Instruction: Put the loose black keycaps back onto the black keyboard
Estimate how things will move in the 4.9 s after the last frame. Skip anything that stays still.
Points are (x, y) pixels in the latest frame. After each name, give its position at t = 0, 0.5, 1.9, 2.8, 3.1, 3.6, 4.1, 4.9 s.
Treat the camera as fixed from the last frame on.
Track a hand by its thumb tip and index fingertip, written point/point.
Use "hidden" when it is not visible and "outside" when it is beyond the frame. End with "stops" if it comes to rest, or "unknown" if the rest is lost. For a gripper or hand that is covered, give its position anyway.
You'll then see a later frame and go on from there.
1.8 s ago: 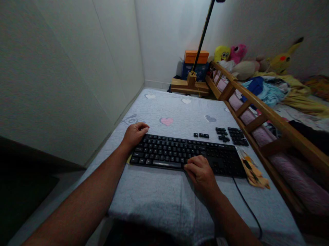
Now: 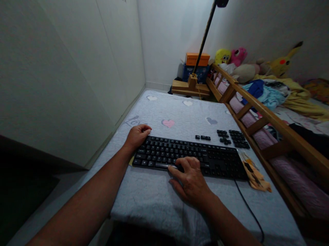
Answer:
black keycap: (197, 137) (197, 137) (196, 167) stops
right hand: (172, 179)/(168, 169) (202, 141)/(197, 140) (198, 170)/(194, 168) (196, 169)/(192, 169) (196, 170)/(193, 172) (197, 171)/(193, 172) (202, 171)/(196, 169) (220, 143)/(215, 141)

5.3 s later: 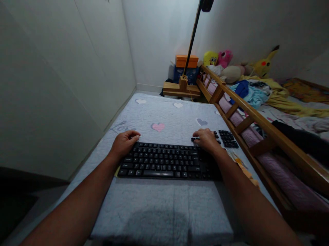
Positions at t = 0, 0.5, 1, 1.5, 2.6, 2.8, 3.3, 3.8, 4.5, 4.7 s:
black keycap: (193, 139) (195, 145) (192, 173) stops
black keycap: (198, 140) (198, 140) (198, 140) (198, 140) (198, 140) (198, 140) (198, 140) (200, 138) (200, 173) (199, 174)
right hand: (196, 140)/(193, 138) (197, 148)/(193, 146) (194, 176)/(190, 174) (194, 175)/(191, 175) (194, 175)/(190, 177) (206, 165)/(202, 166) (202, 140)/(198, 138) (202, 141)/(198, 139) (203, 174)/(198, 175) (202, 177)/(197, 174)

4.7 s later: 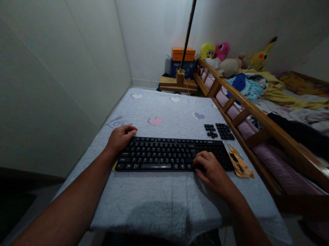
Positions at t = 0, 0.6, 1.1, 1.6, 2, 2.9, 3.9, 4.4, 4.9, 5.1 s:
right hand: (199, 168)/(194, 166) (200, 170)/(197, 172) (198, 168)/(194, 169) (199, 168)/(194, 169) (199, 169)/(191, 168) (199, 169)/(191, 169) (197, 168)/(194, 158) (194, 165)/(194, 153) (197, 164)/(197, 153) (194, 164)/(194, 153)

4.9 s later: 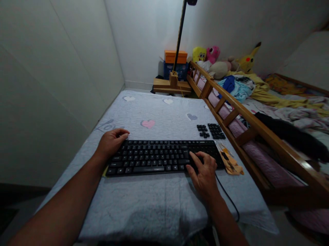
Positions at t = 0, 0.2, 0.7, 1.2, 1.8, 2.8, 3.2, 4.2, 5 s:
black keycap: (205, 136) (205, 136) (205, 136) (205, 136) (205, 136) (205, 137) (205, 137) (196, 164) (197, 165)
right hand: (189, 164)/(189, 153) (187, 165)/(186, 154) (195, 163)/(195, 152) (221, 158)/(217, 153) (219, 156)/(214, 154) (207, 137)/(205, 136) (206, 137)/(205, 137) (200, 165)/(195, 167) (197, 162)/(194, 167)

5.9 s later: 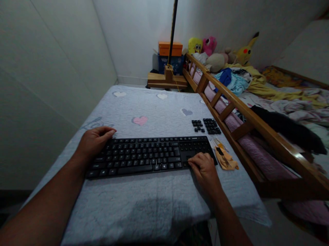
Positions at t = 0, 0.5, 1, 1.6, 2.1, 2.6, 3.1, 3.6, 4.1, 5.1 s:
black keycap: (196, 130) (196, 130) (196, 130) (191, 142) (186, 162) stops
right hand: (190, 162)/(187, 164) (207, 148)/(202, 149) (198, 130)/(196, 128) (193, 144)/(189, 142) (189, 165)/(183, 163) (187, 165)/(184, 166) (187, 164)/(183, 165) (187, 161)/(184, 165) (188, 160)/(186, 165) (198, 153)/(196, 154)

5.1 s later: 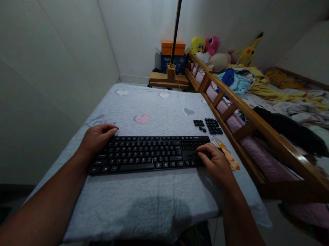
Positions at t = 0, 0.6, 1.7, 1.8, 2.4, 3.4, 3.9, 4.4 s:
black keycap: (205, 130) (205, 130) (205, 130) (205, 130) (205, 130) (198, 162) stops
right hand: (199, 153)/(197, 154) (192, 159)/(193, 163) (207, 130)/(205, 128) (207, 130)/(205, 127) (207, 130)/(205, 130) (200, 163)/(196, 163) (199, 161)/(195, 164) (198, 161)/(196, 164)

